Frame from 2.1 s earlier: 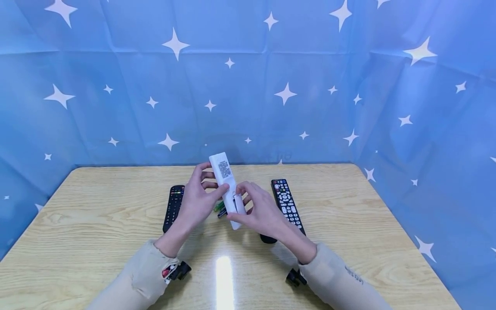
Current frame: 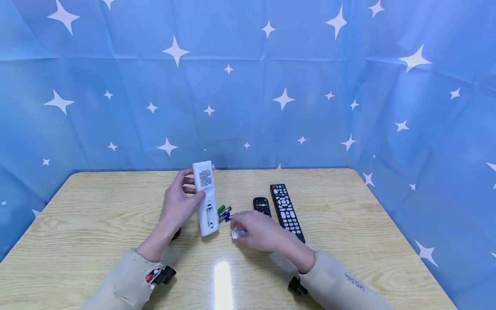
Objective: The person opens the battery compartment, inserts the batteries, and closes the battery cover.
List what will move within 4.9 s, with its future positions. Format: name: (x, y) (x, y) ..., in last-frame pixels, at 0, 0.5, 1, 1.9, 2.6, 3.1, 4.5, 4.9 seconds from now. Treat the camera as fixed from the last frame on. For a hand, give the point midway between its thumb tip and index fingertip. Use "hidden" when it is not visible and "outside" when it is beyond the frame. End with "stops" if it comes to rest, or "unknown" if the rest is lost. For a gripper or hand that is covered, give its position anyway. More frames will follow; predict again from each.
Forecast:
blue battery: (230, 218) (230, 218) (230, 218) (229, 220) (231, 217) (227, 209) (215, 215) (215, 216)
right hand: (239, 237) (241, 242) (235, 224) (234, 224) (236, 220) (232, 211) (221, 212) (219, 215)

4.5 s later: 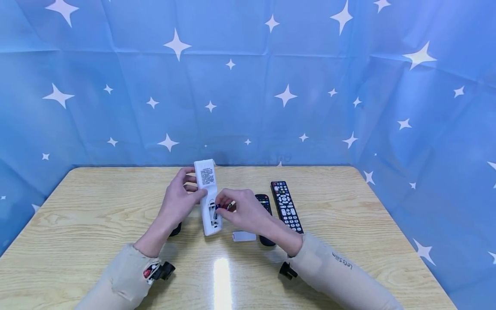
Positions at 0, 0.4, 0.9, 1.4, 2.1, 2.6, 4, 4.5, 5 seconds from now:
white remote control: (208, 197) (210, 197) (211, 196) stops
left hand: (207, 180) (208, 179) (209, 179) (211, 180) (212, 179) (213, 179) (218, 179) (217, 179) (214, 179)
right hand: (222, 209) (220, 212) (220, 212) (220, 208) (225, 197) (223, 199) (225, 202) (224, 204) (233, 201)

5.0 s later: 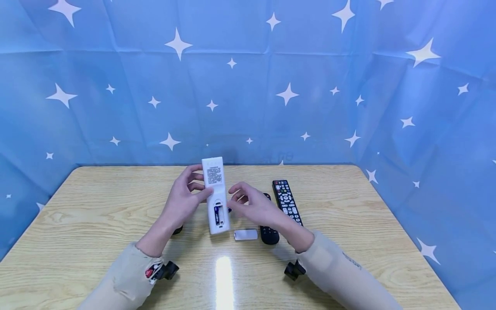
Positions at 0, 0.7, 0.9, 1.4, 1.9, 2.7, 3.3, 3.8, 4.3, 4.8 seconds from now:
white remote control: (216, 195) (212, 195) (212, 196) (212, 196) (211, 197) (209, 197) stops
blue battery: (217, 215) (213, 215) (214, 216) (213, 216) (213, 217) (210, 216) stops
right hand: (234, 200) (243, 230) (245, 231) (242, 234) (242, 235) (241, 232) (232, 218) (237, 220) (240, 218) (235, 213)

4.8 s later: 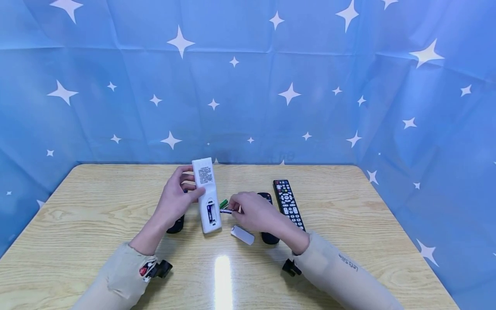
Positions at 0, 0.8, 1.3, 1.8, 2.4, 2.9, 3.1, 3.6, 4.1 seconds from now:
right hand: (236, 213) (228, 213) (224, 213) (224, 216) (227, 204) (227, 204) (228, 205) (228, 204) (238, 214)

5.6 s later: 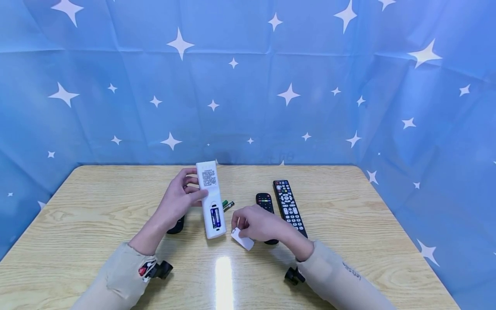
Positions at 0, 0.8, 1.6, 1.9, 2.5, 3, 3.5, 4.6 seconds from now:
white remote control: (212, 199) (212, 199) (216, 200) (217, 200) (219, 200) (218, 201) (221, 201) (222, 200)
white battery cover: (243, 239) (231, 230) (223, 220) (223, 220) (222, 219) (222, 220) (224, 221) (227, 217)
left hand: (209, 182) (211, 182) (215, 183) (216, 183) (218, 184) (217, 184) (219, 184) (223, 185)
right hand: (243, 233) (234, 224) (231, 213) (230, 213) (231, 208) (231, 204) (232, 204) (230, 208)

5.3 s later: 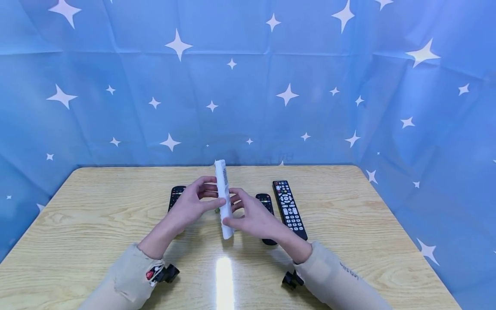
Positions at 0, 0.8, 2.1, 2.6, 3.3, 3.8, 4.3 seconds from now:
white remote control: (224, 199) (214, 198) (201, 206) (199, 209) stops
left hand: (228, 190) (219, 186) (209, 195) (211, 202) (207, 199) (185, 196) (185, 199)
right hand: (230, 205) (230, 206) (236, 207) (236, 208) stops

